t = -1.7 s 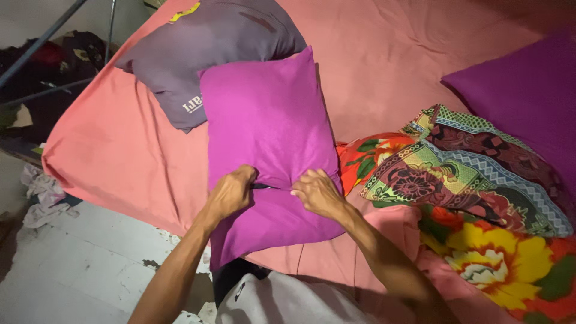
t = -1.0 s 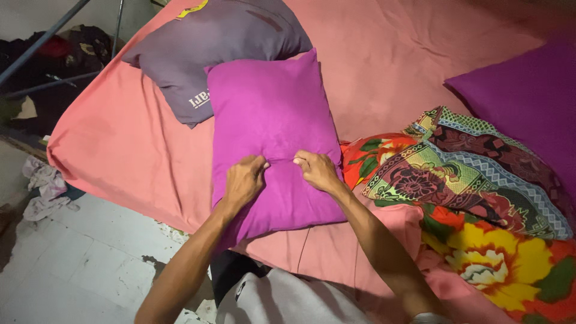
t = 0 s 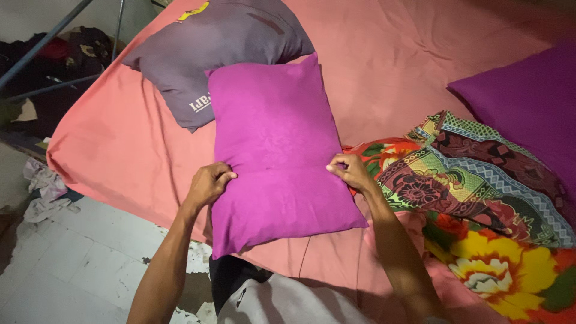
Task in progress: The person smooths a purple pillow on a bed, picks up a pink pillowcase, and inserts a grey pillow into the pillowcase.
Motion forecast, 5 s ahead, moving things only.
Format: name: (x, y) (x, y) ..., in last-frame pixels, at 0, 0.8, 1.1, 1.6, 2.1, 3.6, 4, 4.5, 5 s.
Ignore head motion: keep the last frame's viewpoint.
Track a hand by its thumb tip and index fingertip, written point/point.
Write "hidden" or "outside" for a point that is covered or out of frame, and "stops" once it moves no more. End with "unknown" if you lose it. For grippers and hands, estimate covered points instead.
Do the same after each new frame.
left hand: (235, 174)/(230, 175) (284, 185)/(276, 174) (280, 190)/(274, 175) (271, 186)/(277, 181) (290, 191)/(282, 193) (251, 184)/(249, 181) (254, 172)/(251, 170) (255, 190)/(246, 177) (245, 172)/(242, 172)
right hand: (327, 168)/(330, 169) (292, 183)/(289, 170) (293, 190)/(291, 173) (299, 177)/(295, 175) (297, 199)/(296, 196) (314, 183)/(316, 180) (315, 168)/(316, 168) (323, 184)/(325, 174) (326, 170)/(326, 168)

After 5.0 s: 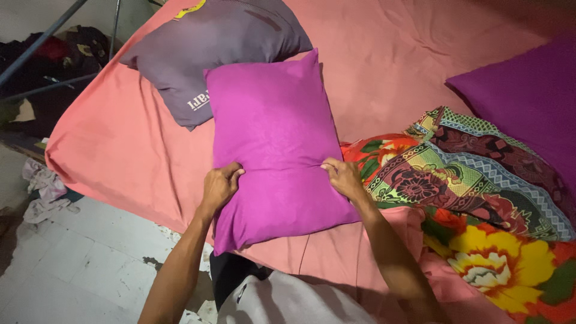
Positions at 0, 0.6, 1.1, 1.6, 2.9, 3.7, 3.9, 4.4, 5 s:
left hand: (243, 170)/(241, 170) (276, 190)/(267, 172) (276, 185)/(275, 180) (275, 186)/(276, 181) (274, 179)/(267, 180) (226, 167)/(226, 173) (224, 165)/(222, 178) (236, 149)/(233, 143) (222, 153)/(209, 141)
right hand: (324, 166)/(325, 165) (289, 186)/(290, 168) (286, 192)/(290, 184) (288, 185)/(290, 183) (284, 182)/(290, 182) (333, 160)/(342, 171) (333, 156)/(342, 168) (318, 140)/(320, 130) (308, 138)/(315, 120)

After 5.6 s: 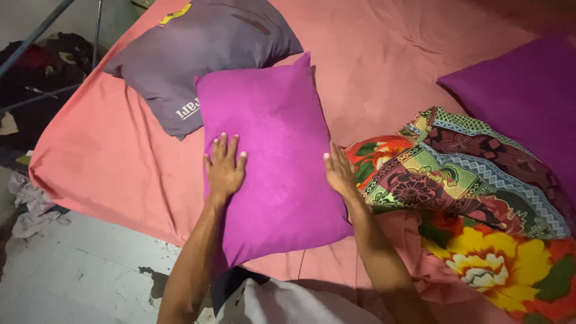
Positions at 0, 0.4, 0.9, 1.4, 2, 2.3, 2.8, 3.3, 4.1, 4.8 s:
magenta pillow: (267, 160) (267, 160) (271, 164) (302, 128) (287, 158) (287, 158) (287, 158) (287, 158) (291, 160) (287, 168)
left hand: (245, 154)/(235, 135) (206, 169)/(193, 162) (217, 215)/(209, 207) (287, 225)/(287, 217) (310, 227)/(314, 227) (294, 179)/(285, 158) (276, 188)/(262, 166) (254, 188)/(237, 170) (254, 168)/(241, 150) (222, 174)/(223, 171)
right hand: (326, 157)/(334, 141) (338, 175)/(346, 161) (326, 194)/(327, 180) (296, 205)/(299, 172) (292, 159)/(286, 146) (300, 168)/(293, 153) (321, 193)/(331, 172) (337, 191)/(350, 174) (311, 165)/(319, 144) (350, 163)/(351, 162)

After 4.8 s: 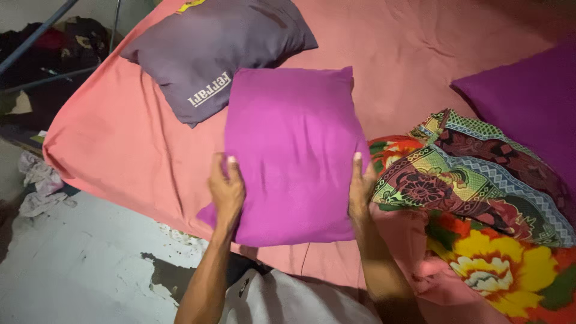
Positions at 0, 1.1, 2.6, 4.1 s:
magenta pillow: (294, 157) (249, 151) stops
left hand: (231, 159)/(231, 156) (244, 175)/(230, 155) (242, 193)/(228, 172) (258, 161)/(247, 140)
right hand: (358, 157)/(358, 156) (278, 182)/(280, 161) (283, 113)/(291, 96) (274, 190)/(277, 168)

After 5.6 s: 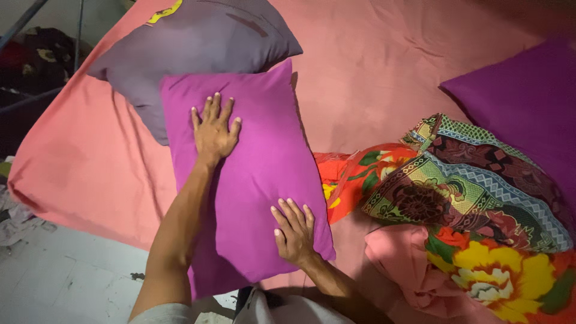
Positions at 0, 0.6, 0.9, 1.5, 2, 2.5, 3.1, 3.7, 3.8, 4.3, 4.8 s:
magenta pillow: (243, 176) (243, 176) (243, 176) (251, 168) (259, 179) (266, 158) (269, 167) stops
left hand: (239, 120)/(230, 97) (206, 97)/(194, 82) (191, 90)/(170, 85) (162, 92)/(160, 99) (174, 94)/(162, 85) (136, 103)/(136, 111) (237, 151)/(227, 134) (208, 160)/(194, 144) (203, 162)/(188, 147) (192, 158)/(175, 144) (257, 134)/(247, 117)
right hand: (277, 229)/(275, 208) (278, 230)/(275, 209) (283, 225)/(291, 203) (321, 202)/(338, 183) (367, 235)/(370, 229) (393, 177)/(394, 166) (272, 135)/(266, 121) (325, 152)/(332, 132) (331, 153)/(340, 135) (361, 163)/(373, 148) (271, 142)/(268, 123)

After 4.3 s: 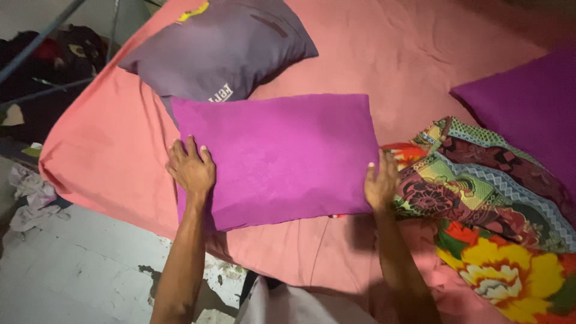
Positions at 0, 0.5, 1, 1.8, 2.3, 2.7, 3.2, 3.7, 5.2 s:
magenta pillow: (282, 158) (282, 158) (282, 158) (282, 158) (282, 158) (282, 158) (282, 158) (282, 158) (277, 183)
left hand: (206, 147)/(191, 134) (269, 127)/(260, 111) (218, 118)/(209, 110) (203, 121)/(191, 115) (198, 190)/(184, 176) (221, 165)/(209, 150) (262, 165)/(251, 144) (216, 176)/(197, 161) (241, 236)/(214, 223)
right hand: (369, 161)/(381, 147) (283, 136)/(280, 117) (318, 121)/(322, 108) (343, 126)/(349, 113) (353, 182)/(360, 164) (336, 160)/(341, 143) (291, 168)/(293, 150) (323, 187)/(329, 168) (334, 185)/(323, 180)

